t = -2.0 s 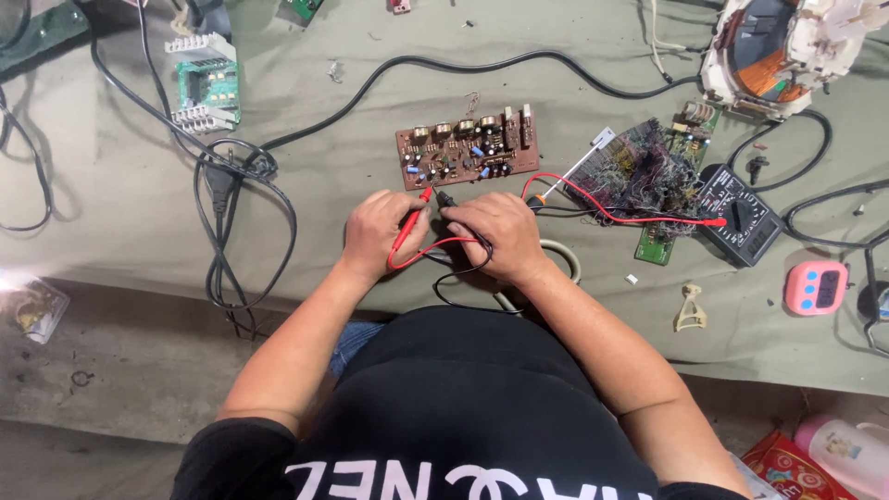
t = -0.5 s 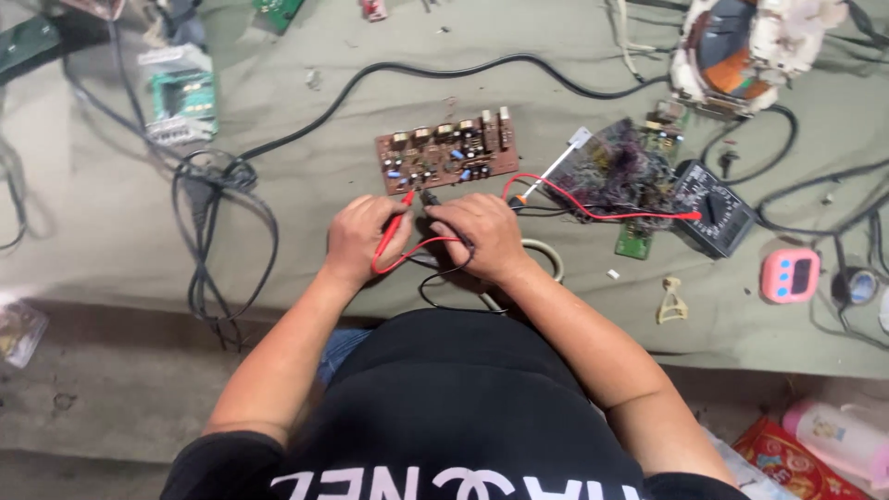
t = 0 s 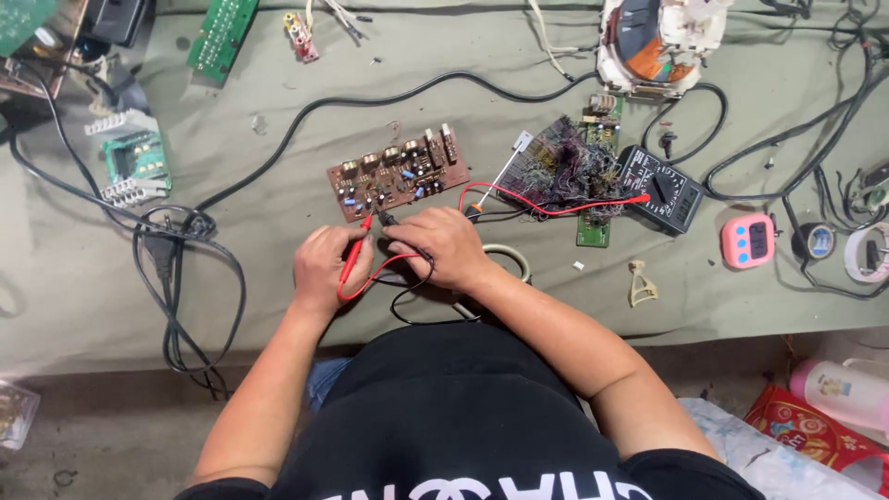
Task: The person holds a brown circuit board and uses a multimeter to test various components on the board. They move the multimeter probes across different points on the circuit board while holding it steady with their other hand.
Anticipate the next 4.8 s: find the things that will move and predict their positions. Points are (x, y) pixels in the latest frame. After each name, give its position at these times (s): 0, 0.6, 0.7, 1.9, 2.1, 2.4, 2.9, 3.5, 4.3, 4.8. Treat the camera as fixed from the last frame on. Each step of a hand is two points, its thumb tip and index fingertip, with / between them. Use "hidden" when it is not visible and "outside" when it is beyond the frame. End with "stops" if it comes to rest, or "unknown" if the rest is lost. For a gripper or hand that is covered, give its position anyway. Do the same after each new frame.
red multimeter probe: (354, 251) (354, 251) (355, 252) (332, 264) stops
black multimeter probe: (397, 235) (397, 233) (397, 234) (389, 243) (377, 238) stops
left hand: (369, 240)/(366, 236) (366, 240)/(366, 237) (367, 239)/(366, 236) (343, 248)/(340, 246) stops
right hand: (391, 246)/(387, 232) (392, 248)/(386, 234) (391, 247)/(387, 234) (380, 259)/(372, 238) (371, 251)/(363, 237) (372, 254)/(366, 243) stops

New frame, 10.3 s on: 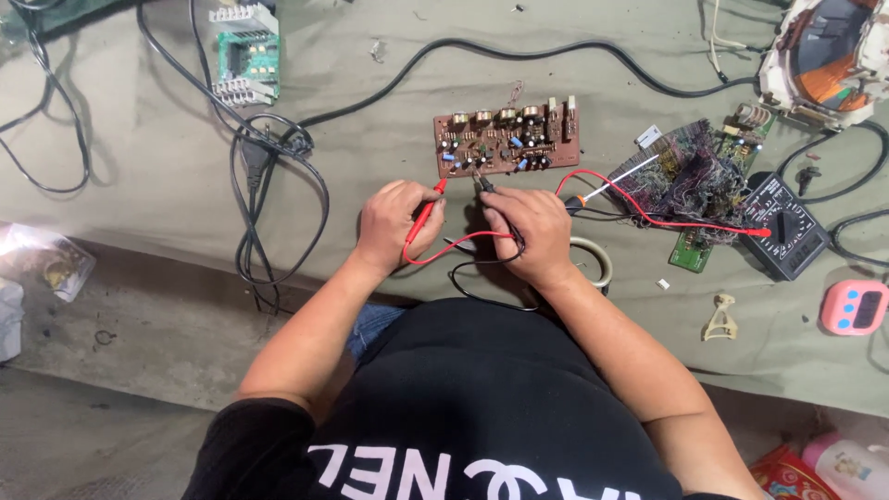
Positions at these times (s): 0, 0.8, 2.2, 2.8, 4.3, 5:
red multimeter probe: (424, 212) (448, 209) stops
black multimeter probe: (497, 204) (495, 201) (494, 202) (494, 202) (527, 218) (474, 211)
left hand: (439, 203)/(436, 201) (464, 197)/(461, 195) (468, 200)/(464, 198) (471, 202)/(466, 199) (461, 202)/(470, 194) (461, 210)/(455, 185)
right hand: (489, 213)/(482, 199) (490, 210)/(483, 196) (489, 211)/(484, 196) (488, 214)/(484, 200) (508, 233)/(503, 204) (460, 256)/(459, 214)

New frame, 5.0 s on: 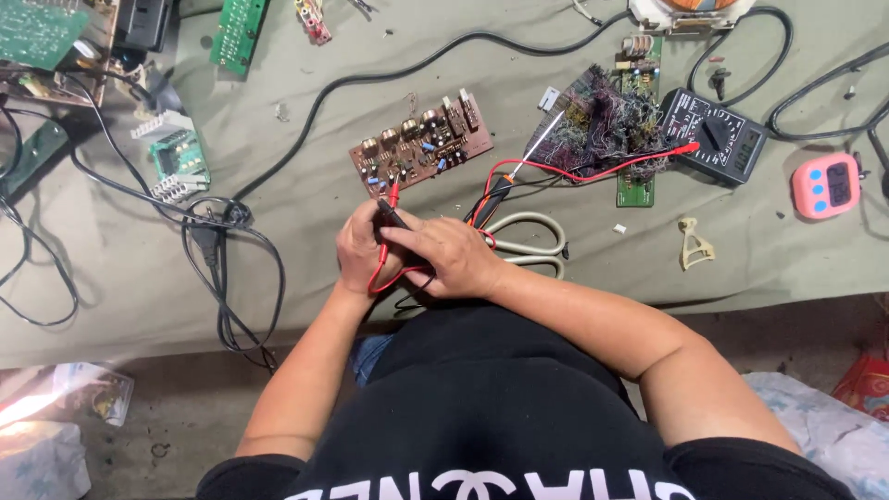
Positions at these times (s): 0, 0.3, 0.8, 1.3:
red multimeter probe: (388, 226) (390, 224) (414, 234) (768, 63)
black multimeter probe: (399, 224) (401, 220) (420, 219) (807, 56)
left hand: (399, 228)/(382, 206) (405, 227)/(384, 217) (413, 231)/(399, 219) (408, 211)/(403, 216)
right hand: (402, 268)/(383, 231) (401, 274)/(387, 229) (412, 258)/(406, 227) (741, 90)/(767, 58)

